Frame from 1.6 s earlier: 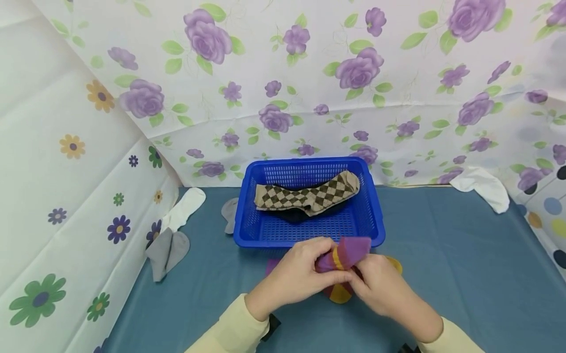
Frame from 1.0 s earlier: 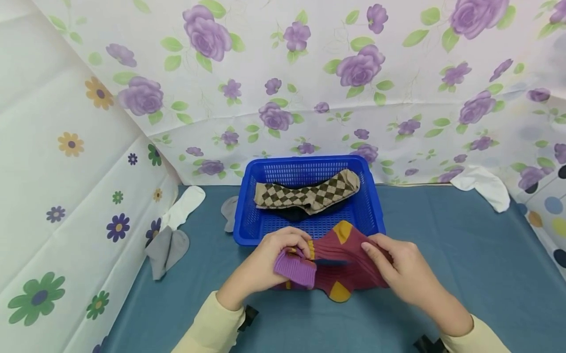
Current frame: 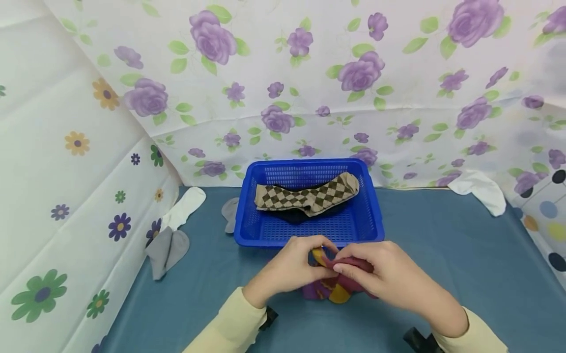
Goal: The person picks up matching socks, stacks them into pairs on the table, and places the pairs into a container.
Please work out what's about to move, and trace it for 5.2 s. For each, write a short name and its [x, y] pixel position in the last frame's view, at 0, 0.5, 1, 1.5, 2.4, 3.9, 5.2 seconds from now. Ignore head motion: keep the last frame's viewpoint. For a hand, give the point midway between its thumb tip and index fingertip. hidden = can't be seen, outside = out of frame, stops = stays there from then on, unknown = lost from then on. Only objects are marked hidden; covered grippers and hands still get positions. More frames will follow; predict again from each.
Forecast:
left hand: [333, 258] [306, 269] [296, 265] [269, 264] [275, 270] [274, 268] [273, 260]
right hand: [334, 263] [359, 260] [377, 272] [394, 273] [383, 275] [382, 259] [372, 257]

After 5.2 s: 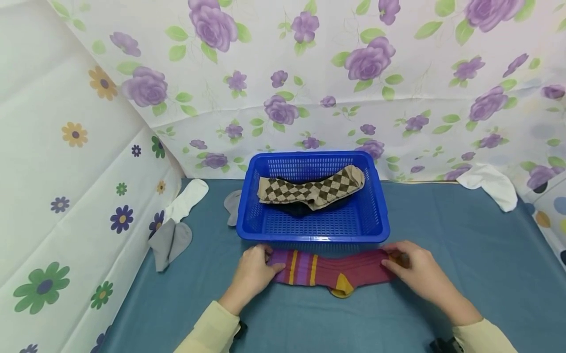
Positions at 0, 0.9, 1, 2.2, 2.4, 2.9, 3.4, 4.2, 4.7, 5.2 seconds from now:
maroon and purple sock with yellow heel: [334, 271] [334, 270] [334, 270] [338, 278] [335, 270] [328, 227] [318, 190] [312, 189] stops
maroon and purple sock with yellow heel: hidden hidden hidden [338, 283] [335, 276] [328, 232] [318, 194] hidden hidden hidden
left hand: [275, 255] [282, 255] [282, 257] [281, 268] [276, 259] [264, 216] [262, 182] [265, 176] [266, 173] [273, 181]
right hand: [376, 253] [378, 254] [378, 254] [390, 271] [390, 265] [386, 220] [366, 183] [350, 173] [348, 168] [342, 177]

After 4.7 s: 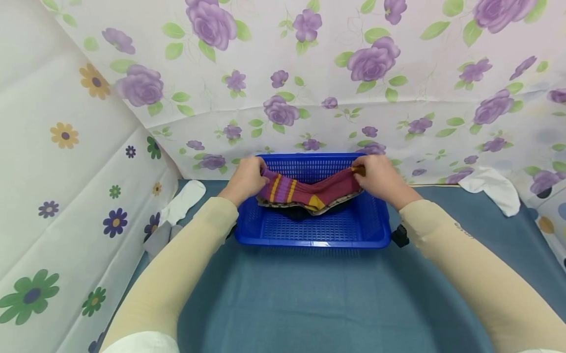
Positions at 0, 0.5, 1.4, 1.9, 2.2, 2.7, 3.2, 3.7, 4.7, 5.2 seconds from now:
white ankle sock: [493, 186] [493, 186] [493, 186] [493, 186] [493, 186] [493, 186] [493, 186] [493, 186] [477, 189] [424, 212]
left hand: [265, 175] [272, 184] [279, 178] [287, 210] [308, 250] [315, 276] [307, 273] [301, 272] [302, 272] [314, 270]
right hand: [349, 171] [343, 180] [343, 182] [381, 190] [404, 196] [415, 205] [454, 180] [467, 192] [470, 217] [436, 197]

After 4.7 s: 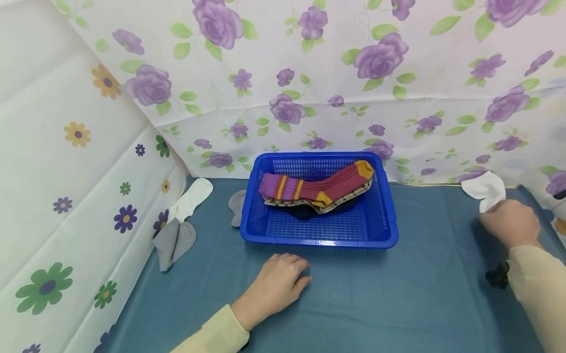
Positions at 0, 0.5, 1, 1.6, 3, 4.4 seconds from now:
white ankle sock: [488, 189] [430, 213] [363, 241] [349, 250] [347, 282] [332, 277]
left hand: [307, 271] [319, 269] [355, 246] [333, 240] [303, 263] [297, 267]
right hand: [481, 217] [444, 197] [360, 224] [357, 228] [378, 276] [367, 271]

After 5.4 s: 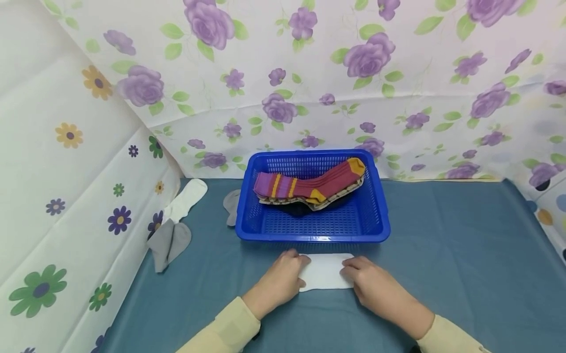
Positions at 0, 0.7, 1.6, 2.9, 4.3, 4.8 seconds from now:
white ankle sock: [186, 199] [186, 199] [186, 199] [194, 189] [232, 187] [300, 209]
left hand: [303, 269] [311, 272] [240, 205] [199, 191] [222, 191] [287, 211]
right hand: [344, 273] [345, 266] [397, 219] [388, 242] [363, 260] [338, 247]

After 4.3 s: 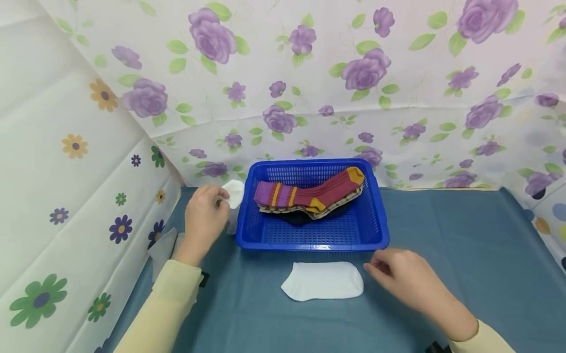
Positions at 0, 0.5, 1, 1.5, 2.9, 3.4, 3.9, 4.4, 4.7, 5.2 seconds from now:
white ankle sock: [233, 195] [300, 217] [328, 239] [330, 246] [325, 265] [323, 252] [326, 255] [326, 258] [326, 275] [325, 279]
left hand: [223, 199] [287, 219] [320, 235] [323, 240] [311, 258] [293, 241] [299, 248] [289, 250] [289, 260] [295, 275]
right hand: [363, 268] [338, 255] [330, 229] [322, 239] [339, 255] [340, 247] [349, 242] [363, 253] [367, 278] [343, 281]

